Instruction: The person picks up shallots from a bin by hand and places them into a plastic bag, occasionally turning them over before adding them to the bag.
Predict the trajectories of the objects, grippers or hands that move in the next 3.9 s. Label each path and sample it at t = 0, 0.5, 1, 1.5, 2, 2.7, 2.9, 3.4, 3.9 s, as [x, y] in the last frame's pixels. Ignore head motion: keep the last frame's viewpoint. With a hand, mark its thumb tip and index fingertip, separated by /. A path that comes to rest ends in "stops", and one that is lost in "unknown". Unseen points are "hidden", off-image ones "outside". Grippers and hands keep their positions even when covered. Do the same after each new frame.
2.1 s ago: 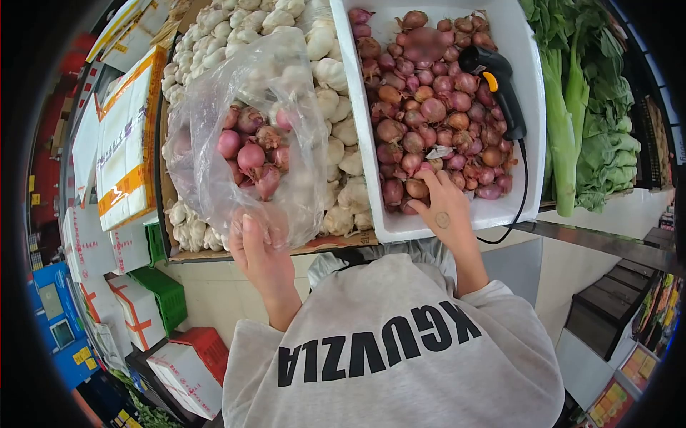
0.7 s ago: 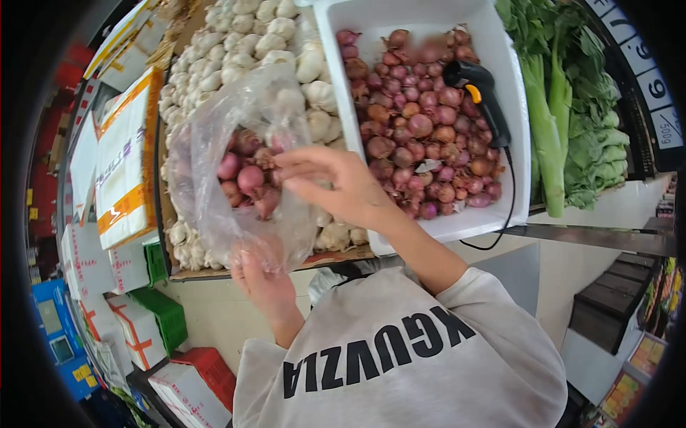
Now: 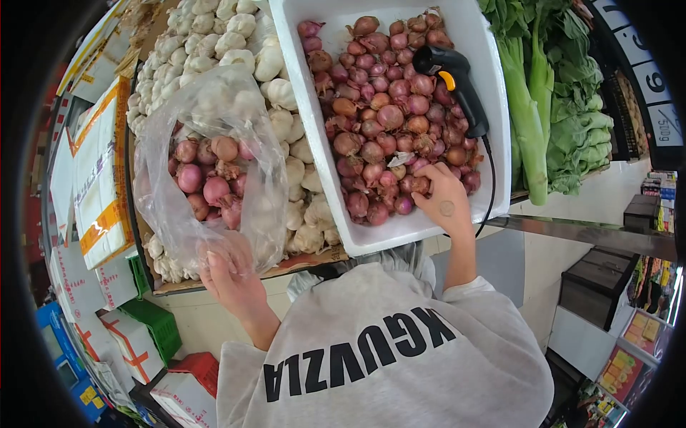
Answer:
clear plastic bag: [211, 174] [196, 188] [206, 178] [209, 172] [210, 171] [194, 190] [190, 196] [195, 190] [200, 185]
reddish-brown shallot: [419, 185] [281, 207] hidden hidden hidden hidden hidden hidden hidden
purple shallot: [436, 112] [436, 112] [436, 112] [436, 112] [436, 112] [422, 113] [308, 148] hidden hidden
left hand: [208, 251]/[226, 274] [211, 257]/[227, 269] [217, 254]/[233, 278] [214, 246]/[232, 268] [219, 245]/[238, 263] [214, 261]/[223, 265] [214, 255]/[230, 266] [225, 258]/[239, 275] [225, 253]/[238, 270]
right hand: [420, 192]/[422, 172] [308, 203]/[292, 183] [349, 171]/[340, 155] [421, 122]/[422, 104] [415, 119]/[422, 96] [401, 125]/[410, 104] [317, 160]/[315, 130] [302, 120]/[299, 103] [408, 118]/[414, 96]

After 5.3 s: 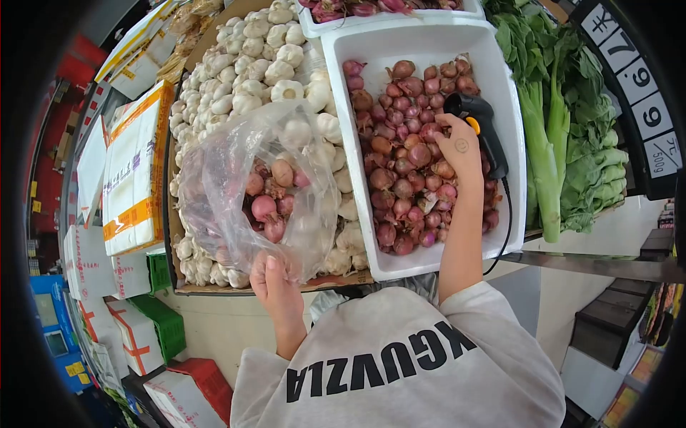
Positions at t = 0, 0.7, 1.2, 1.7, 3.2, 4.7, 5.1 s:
large pink shallot: [419, 155] [420, 155] [394, 121] [378, 128] hidden hidden hidden
right hand: [435, 134]/[437, 116] [425, 135]/[439, 123] [414, 119]/[400, 114] [397, 130]/[384, 115] [402, 156]/[399, 140] [337, 217]/[329, 188] [280, 231]/[265, 214]

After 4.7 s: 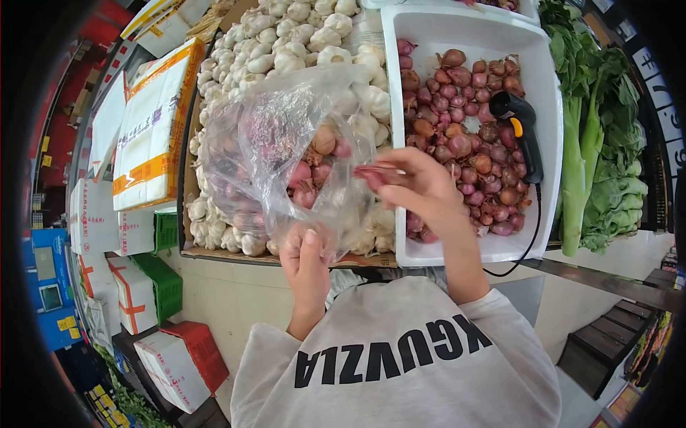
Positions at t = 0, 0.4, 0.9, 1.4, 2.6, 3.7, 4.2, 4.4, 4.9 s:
clear plastic bag: [289, 160] [300, 151] [317, 150] [314, 150] [291, 155] [299, 159] [297, 155] [312, 151] [324, 150]
dark red shallot: [418, 219] [418, 219] [418, 219] [418, 220] [300, 184] hidden hidden hidden hidden
round red shallot: [433, 232] [433, 232] [433, 232] [433, 232] [433, 232] [422, 209] [348, 135] [323, 113] [323, 113]
left hand: [311, 232]/[315, 249] [312, 233]/[311, 255] [318, 224]/[322, 236] [317, 219]/[319, 244] [305, 236]/[314, 256] [314, 225]/[319, 245] [310, 226]/[317, 247] [317, 221]/[320, 244] [315, 218]/[319, 243]
right hand: [384, 193]/[377, 161] [321, 199]/[305, 178] [489, 185]/[489, 176] [421, 232]/[421, 213] [305, 199]/[292, 166] [428, 220]/[421, 198] [361, 162]/[355, 132] [467, 187]/[462, 168] [462, 226]/[466, 211]

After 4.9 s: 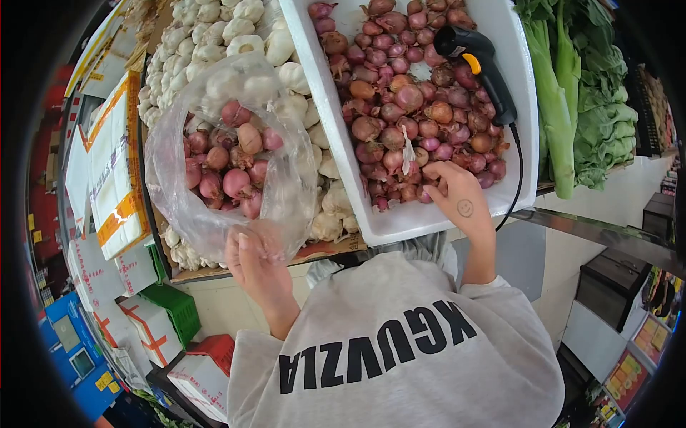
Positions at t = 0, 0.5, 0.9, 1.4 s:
right hand: [430, 189]/[431, 171] [377, 168]/[372, 143] [416, 158]/[422, 132] [460, 150]/[464, 139]

